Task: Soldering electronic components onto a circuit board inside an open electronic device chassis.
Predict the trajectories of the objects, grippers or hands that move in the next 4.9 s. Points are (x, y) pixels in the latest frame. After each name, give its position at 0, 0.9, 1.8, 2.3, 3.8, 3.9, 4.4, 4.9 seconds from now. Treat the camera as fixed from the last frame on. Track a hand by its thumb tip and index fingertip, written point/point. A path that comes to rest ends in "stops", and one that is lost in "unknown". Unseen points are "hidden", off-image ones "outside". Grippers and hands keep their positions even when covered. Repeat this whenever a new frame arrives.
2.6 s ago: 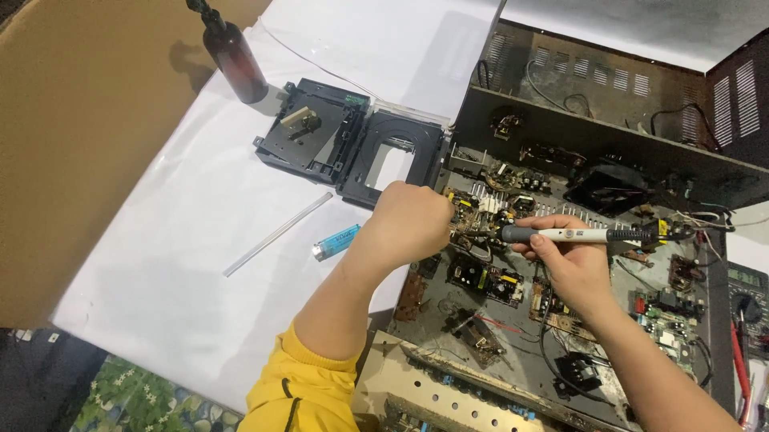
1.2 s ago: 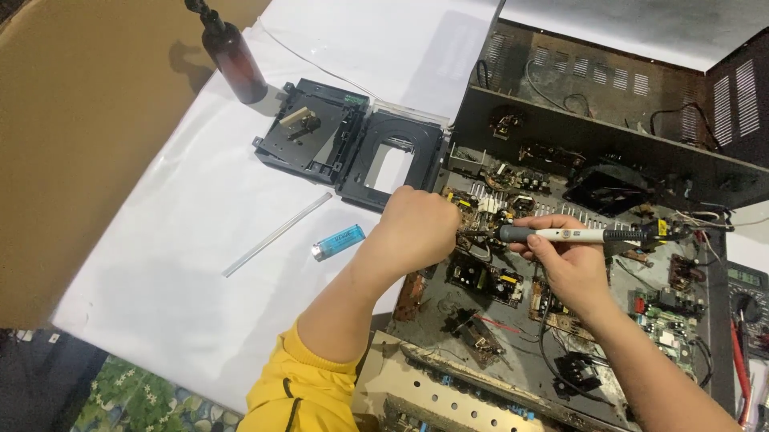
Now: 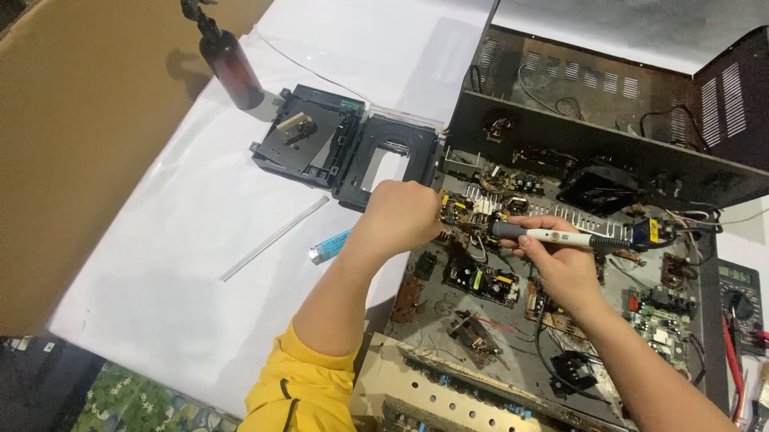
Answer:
white and gray soldering iron: (550, 236) (552, 237) (545, 239) (550, 237) (533, 234) (533, 234) (533, 234) (551, 226)
left hand: (430, 219)/(415, 231) (429, 215)/(413, 234) (425, 218)/(412, 230) (423, 213)/(411, 228) (420, 212)/(412, 228) (420, 212)/(412, 228) (420, 214)/(412, 229) (409, 211)/(408, 213)
right hand: (522, 238)/(523, 225) (523, 237)/(525, 225) (518, 240)/(519, 228) (521, 240)/(522, 226) (515, 234)/(507, 215) (515, 235)/(507, 216) (516, 236)/(508, 218) (531, 231)/(521, 216)

